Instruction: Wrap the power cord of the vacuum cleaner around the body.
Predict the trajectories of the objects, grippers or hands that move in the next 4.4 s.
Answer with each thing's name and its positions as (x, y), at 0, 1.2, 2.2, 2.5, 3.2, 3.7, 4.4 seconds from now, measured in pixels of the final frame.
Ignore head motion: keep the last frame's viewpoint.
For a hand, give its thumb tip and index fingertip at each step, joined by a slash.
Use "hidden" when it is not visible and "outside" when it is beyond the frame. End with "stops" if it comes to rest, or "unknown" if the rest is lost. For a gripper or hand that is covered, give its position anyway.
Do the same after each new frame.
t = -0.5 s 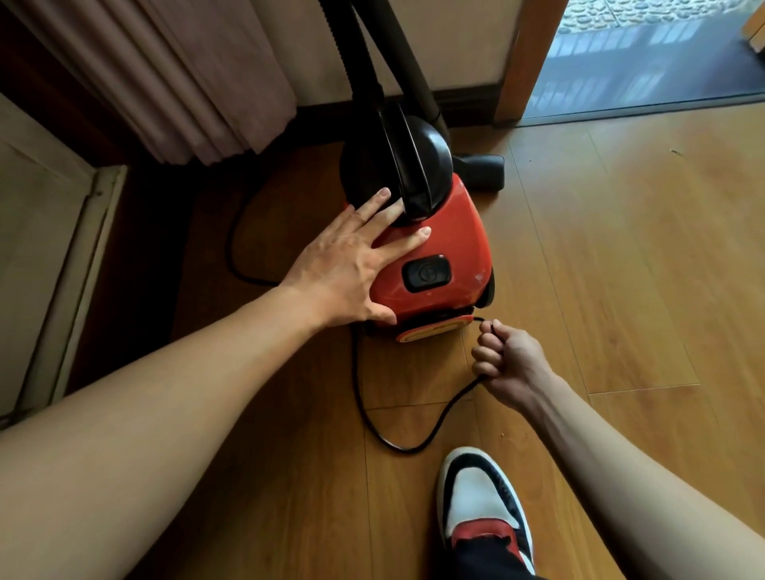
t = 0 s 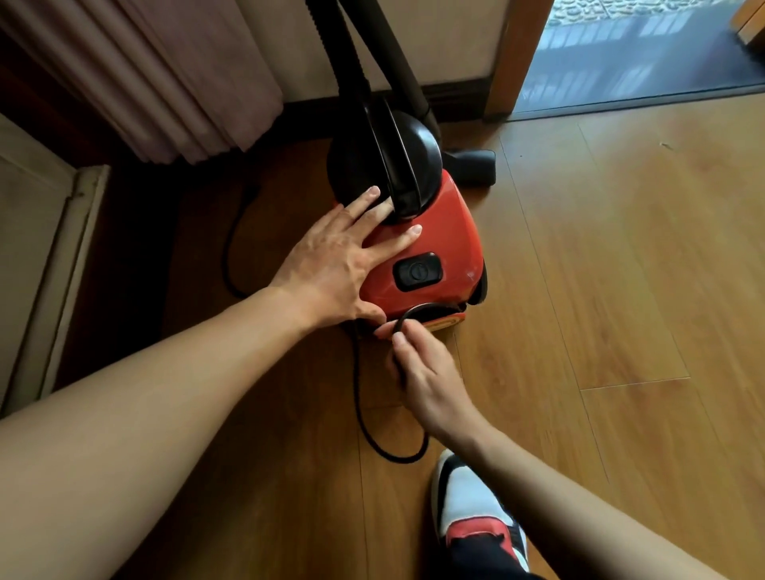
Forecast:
black power cord with plug: (360, 419) (405, 360) (302, 502) (298, 496) (415, 459) (470, 434) (394, 392)
right hand: (398, 334)/(378, 345) (460, 328)/(460, 331) (364, 335)/(349, 364) (373, 339)/(361, 366) (457, 323)/(462, 349) (495, 298)/(474, 313) (406, 323)/(398, 344)

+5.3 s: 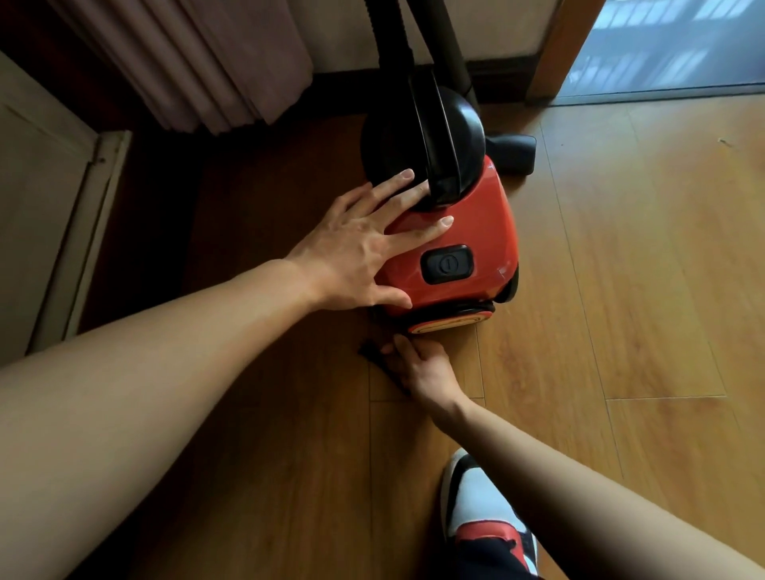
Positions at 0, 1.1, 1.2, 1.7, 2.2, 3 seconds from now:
black power cord with plug: (385, 366) (527, 366) (526, 364) (493, 332) (454, 303) (467, 301)
right hand: (399, 335)/(385, 357) (507, 296)/(493, 314) (508, 299)/(489, 311) (489, 292)/(469, 304) (433, 297)/(412, 311) (439, 297)/(435, 330)

